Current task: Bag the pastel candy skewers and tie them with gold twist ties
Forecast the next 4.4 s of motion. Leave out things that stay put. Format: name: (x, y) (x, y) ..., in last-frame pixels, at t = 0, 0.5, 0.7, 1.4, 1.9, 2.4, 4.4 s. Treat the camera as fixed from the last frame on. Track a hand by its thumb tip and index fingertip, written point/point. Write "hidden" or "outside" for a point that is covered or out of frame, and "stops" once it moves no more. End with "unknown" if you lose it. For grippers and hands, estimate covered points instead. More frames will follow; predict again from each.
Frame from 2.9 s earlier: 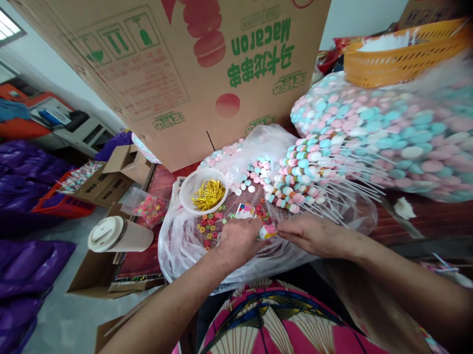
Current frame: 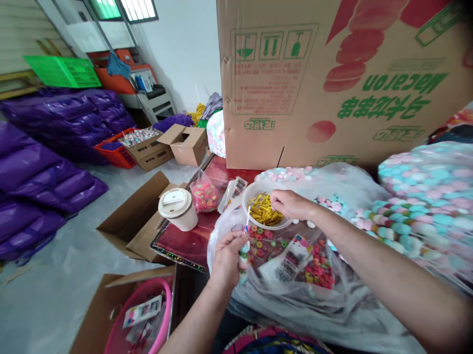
pastel candy skewer in printed clear bag: (244, 258) (243, 257) (246, 253) (253, 240) (278, 250) (300, 264) (327, 298)
gold twist tie: hidden hidden hidden (270, 209) (284, 226) (306, 238) (321, 260)
left hand: (249, 235)/(246, 238) (248, 235)/(246, 238) (251, 232)/(248, 234) (258, 218)/(255, 222) (286, 231)/(277, 231) (311, 245)/(299, 239) (344, 274)/(328, 269)
right hand: (272, 204)/(272, 209) (266, 205)/(268, 205) (264, 211)/(264, 205) (271, 209)/(271, 209) (290, 232)/(285, 223) (314, 244)/(306, 230) (334, 271)/(331, 284)

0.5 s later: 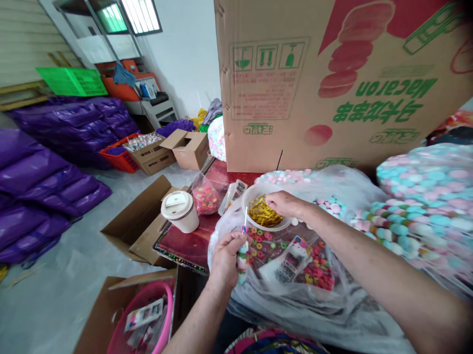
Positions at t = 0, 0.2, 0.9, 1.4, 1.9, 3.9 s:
pastel candy skewer in printed clear bag: (242, 257) (245, 253) (252, 240) (275, 250) (296, 263) (322, 295)
gold twist tie: hidden hidden (269, 210) (282, 227) (302, 237) (316, 259)
left hand: (247, 235)/(245, 239) (250, 233)/(247, 235) (256, 219)/(254, 223) (282, 231)/(275, 231) (306, 245)/(295, 239) (337, 272)/(324, 268)
right hand: (265, 207)/(267, 207) (264, 213)/(264, 207) (270, 211)/(269, 211) (287, 232)/(282, 224) (309, 244)/(302, 230) (329, 269)/(326, 282)

